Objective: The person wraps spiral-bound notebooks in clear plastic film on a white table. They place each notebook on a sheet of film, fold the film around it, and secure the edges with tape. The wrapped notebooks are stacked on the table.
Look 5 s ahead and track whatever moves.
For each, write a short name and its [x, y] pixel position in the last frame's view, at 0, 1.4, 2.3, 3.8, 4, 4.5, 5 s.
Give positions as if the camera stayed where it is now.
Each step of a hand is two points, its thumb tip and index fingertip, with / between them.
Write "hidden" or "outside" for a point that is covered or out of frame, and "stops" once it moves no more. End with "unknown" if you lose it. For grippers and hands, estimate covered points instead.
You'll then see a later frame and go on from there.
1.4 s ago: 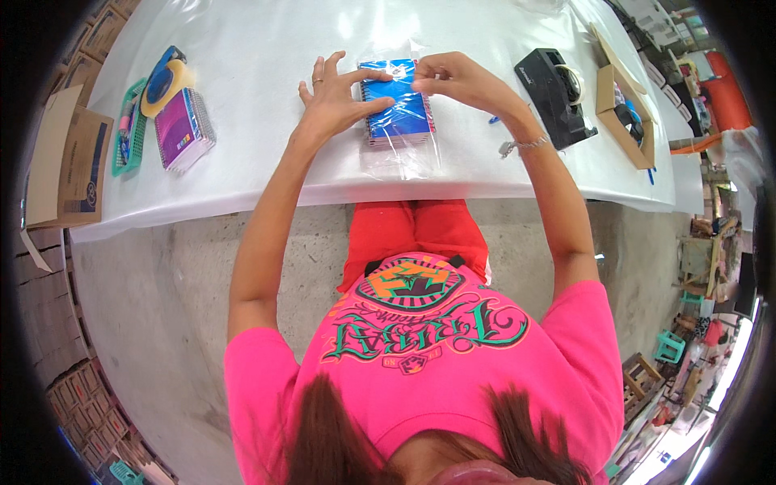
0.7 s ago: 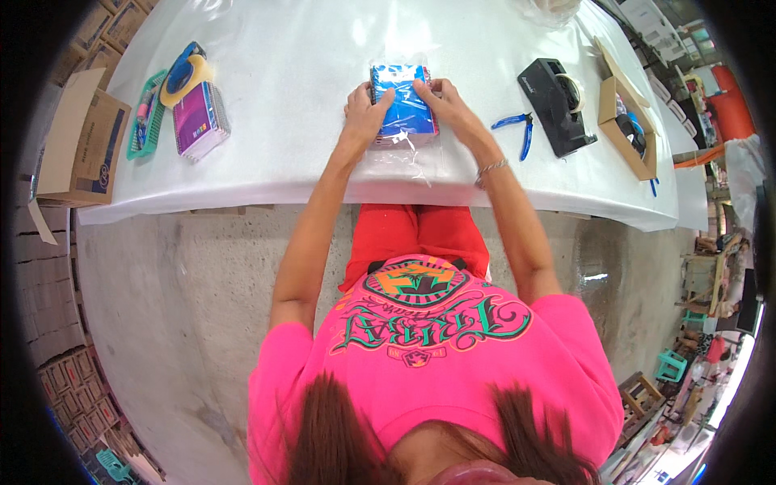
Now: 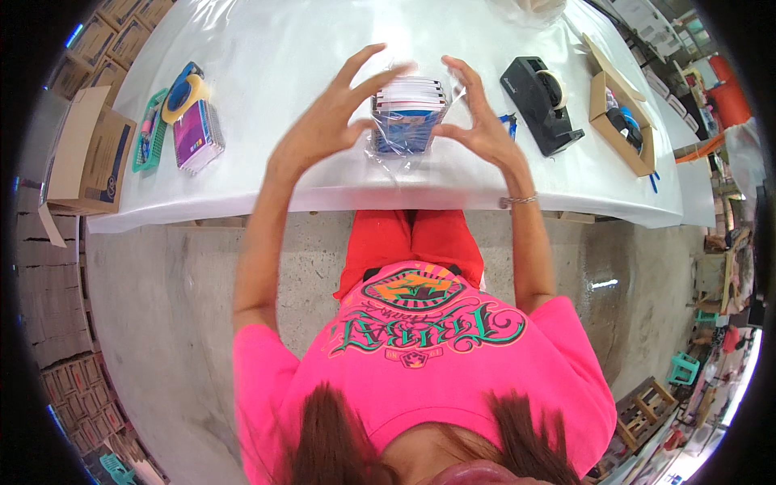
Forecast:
strip of clear tape: hidden hidden hidden [568, 122] [573, 134] [548, 145] [412, 109]
left hand: [374, 120]/[397, 79] [395, 115]/[392, 98] [397, 87]/[401, 72] [399, 114]/[407, 102] [400, 115]/[403, 107] [397, 119]/[406, 115] [398, 116]/[407, 112]
right hand: [427, 129]/[434, 73] [415, 122]/[416, 92] [415, 87]/[403, 76] [576, 120]/[572, 126] [588, 137]/[580, 141] [551, 142]/[545, 146] [417, 103]/[422, 120]

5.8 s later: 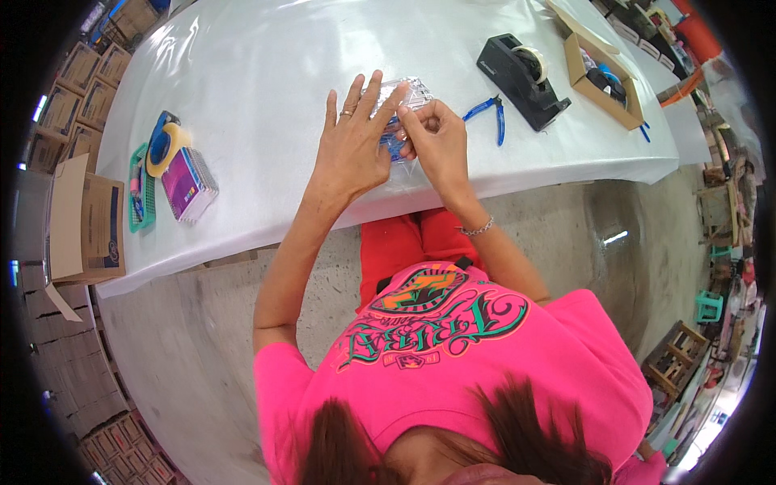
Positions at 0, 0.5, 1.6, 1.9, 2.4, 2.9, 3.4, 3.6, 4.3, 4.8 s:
left hand: [380, 137]/[401, 84] [424, 129]/[422, 61] [373, 141]/[332, 96] [354, 96]/[340, 61] [336, 121]/[349, 91] [374, 114]/[360, 76] [378, 137]/[325, 108] [387, 138]/[338, 116] [382, 125]/[380, 117] [394, 137]/[355, 102]
right hand: [402, 109]/[409, 124] [378, 207]/[391, 212] [416, 133]/[413, 71] [404, 79]/[388, 57] [416, 102]/[396, 71] [412, 109]/[398, 86] [426, 126]/[442, 63] [411, 149]/[427, 84] [393, 133]/[398, 107] [400, 118]/[402, 110]

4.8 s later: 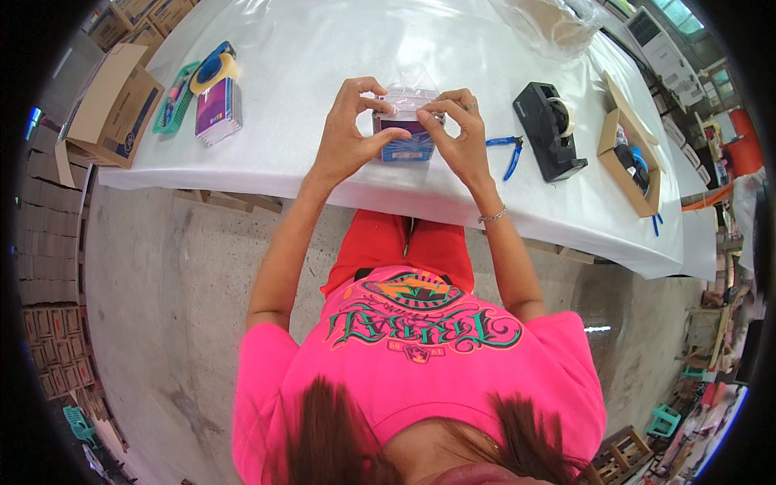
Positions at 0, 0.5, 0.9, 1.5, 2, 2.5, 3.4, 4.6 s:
left hand: [408, 130]/[386, 89] [406, 111]/[398, 105] [411, 99]/[403, 96] [404, 95]/[381, 66] [406, 92]/[401, 79] [406, 97]/[410, 92] [405, 92]/[411, 89] [404, 127]/[384, 86]
right hand: [421, 118]/[425, 113] [422, 113]/[425, 106] [420, 106]/[424, 90] [422, 97]/[415, 72] [416, 96]/[408, 89] [420, 90]/[408, 90] [421, 97]/[415, 80] [417, 137]/[447, 96]

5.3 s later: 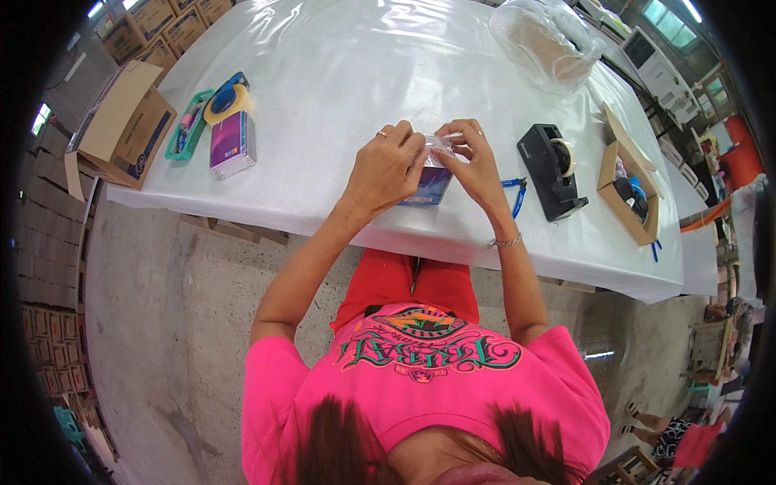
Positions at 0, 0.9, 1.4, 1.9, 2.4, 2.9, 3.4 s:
left hand: [423, 153]/[420, 145] [415, 146]/[416, 135] [414, 147]/[417, 140] [411, 176]/[421, 155] [417, 175]/[423, 166] stops
right hand: [435, 150]/[439, 132] [435, 144]/[427, 135] [433, 166]/[426, 145] [432, 170]/[429, 149] [555, 167]/[567, 155] [583, 190]/[583, 199] [600, 198]/[593, 203]

